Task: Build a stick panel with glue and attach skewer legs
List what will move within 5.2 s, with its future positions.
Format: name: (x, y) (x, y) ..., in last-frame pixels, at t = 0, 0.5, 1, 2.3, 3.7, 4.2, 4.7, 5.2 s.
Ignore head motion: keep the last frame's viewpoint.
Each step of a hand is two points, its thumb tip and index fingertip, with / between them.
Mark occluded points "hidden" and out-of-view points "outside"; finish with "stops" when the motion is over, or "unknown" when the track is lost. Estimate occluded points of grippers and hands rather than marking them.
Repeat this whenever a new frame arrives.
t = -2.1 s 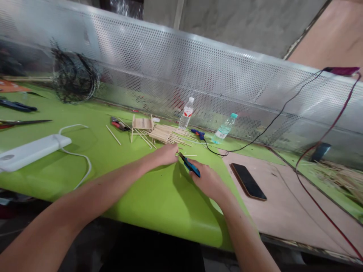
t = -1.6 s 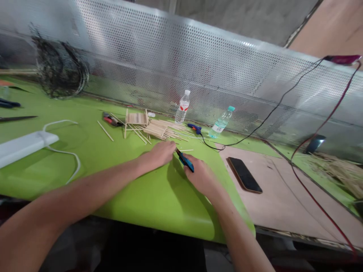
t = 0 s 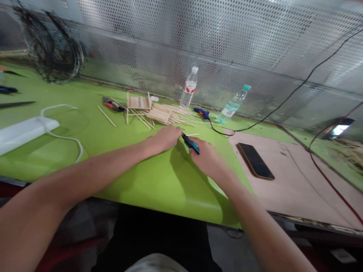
blue and black utility knife: (192, 145) (189, 147) (191, 148) (196, 151) (194, 151) (195, 150) (193, 151) (191, 151)
right hand: (192, 150)/(187, 140) (191, 153)/(188, 140) (192, 154)/(188, 140) (195, 157)/(189, 141) (189, 147)/(188, 138) (189, 147)/(187, 138) (188, 146)/(187, 139) (187, 145)/(186, 138)

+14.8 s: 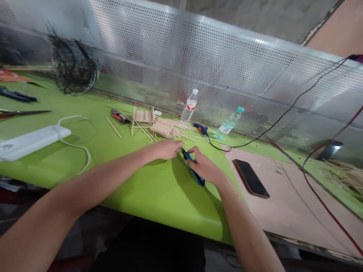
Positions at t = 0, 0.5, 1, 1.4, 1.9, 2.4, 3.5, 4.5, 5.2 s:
left hand: (177, 150)/(179, 151) (178, 152)/(179, 151) (178, 151)/(180, 153) (179, 152)/(177, 156) (175, 156)/(174, 158) (174, 156)/(174, 159) (176, 154)/(174, 158) (175, 157)/(175, 158) (178, 157)/(177, 155)

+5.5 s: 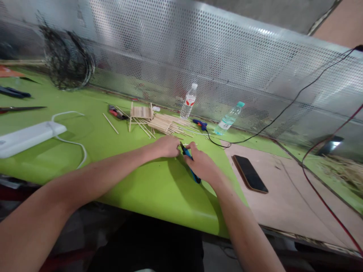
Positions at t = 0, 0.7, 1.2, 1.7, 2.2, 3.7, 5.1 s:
left hand: (177, 152)/(174, 152) (175, 150)/(173, 154) (174, 151)/(173, 153) (177, 145)/(177, 146) (175, 145)/(175, 148) (174, 146)/(175, 149) (178, 145)/(176, 145)

